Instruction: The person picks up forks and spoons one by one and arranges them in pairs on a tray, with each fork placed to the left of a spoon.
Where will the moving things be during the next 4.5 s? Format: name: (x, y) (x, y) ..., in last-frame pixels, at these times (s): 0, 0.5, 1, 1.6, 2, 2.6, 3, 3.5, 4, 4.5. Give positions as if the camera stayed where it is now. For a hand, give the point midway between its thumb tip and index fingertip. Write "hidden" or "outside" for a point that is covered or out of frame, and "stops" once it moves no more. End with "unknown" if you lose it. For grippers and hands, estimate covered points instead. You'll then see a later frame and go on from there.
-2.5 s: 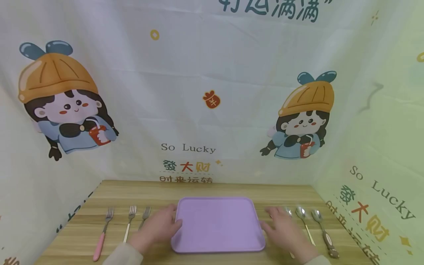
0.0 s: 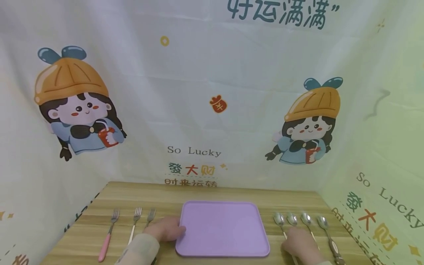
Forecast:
white-handled spoon: (286, 236) (284, 235) (286, 235) (283, 233) (277, 227) (262, 226) (257, 227) stops
right hand: (278, 238) (278, 239) (279, 236) (278, 232) (273, 228) (259, 227) (254, 229) stops

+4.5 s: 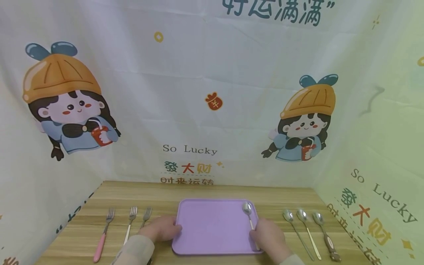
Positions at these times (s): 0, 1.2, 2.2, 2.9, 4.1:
right hand: (248, 226) (269, 225) (289, 231) (289, 234) (288, 236)

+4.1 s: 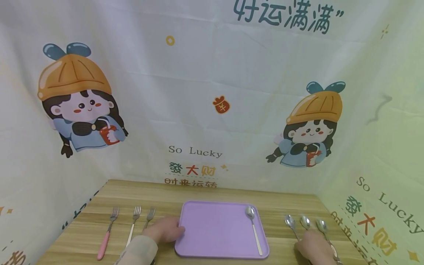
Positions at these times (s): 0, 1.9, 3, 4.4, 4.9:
all-steel long spoon: (298, 239) hidden (263, 227) (244, 231) (243, 231)

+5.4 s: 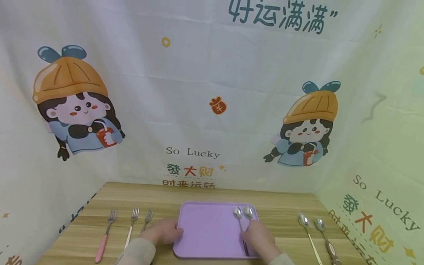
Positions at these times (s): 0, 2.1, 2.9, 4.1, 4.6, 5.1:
cream-handled spoon: (311, 239) (311, 239) (310, 238) (308, 239) (301, 236) (294, 233)

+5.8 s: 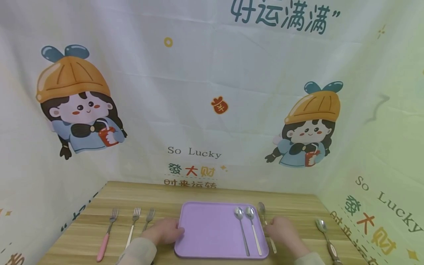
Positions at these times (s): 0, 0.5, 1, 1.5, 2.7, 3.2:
cream-handled spoon: (268, 227) (251, 228) (240, 232) (235, 231) stops
right hand: (260, 223) (245, 223) (235, 227) (231, 227) (229, 226) (240, 222)

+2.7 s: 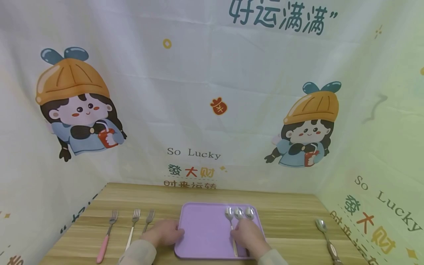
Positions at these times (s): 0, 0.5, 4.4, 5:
brown-handled spoon: (329, 243) (329, 243) (326, 241) (302, 230)
right hand: (229, 226) (240, 222) (310, 239) (291, 229)

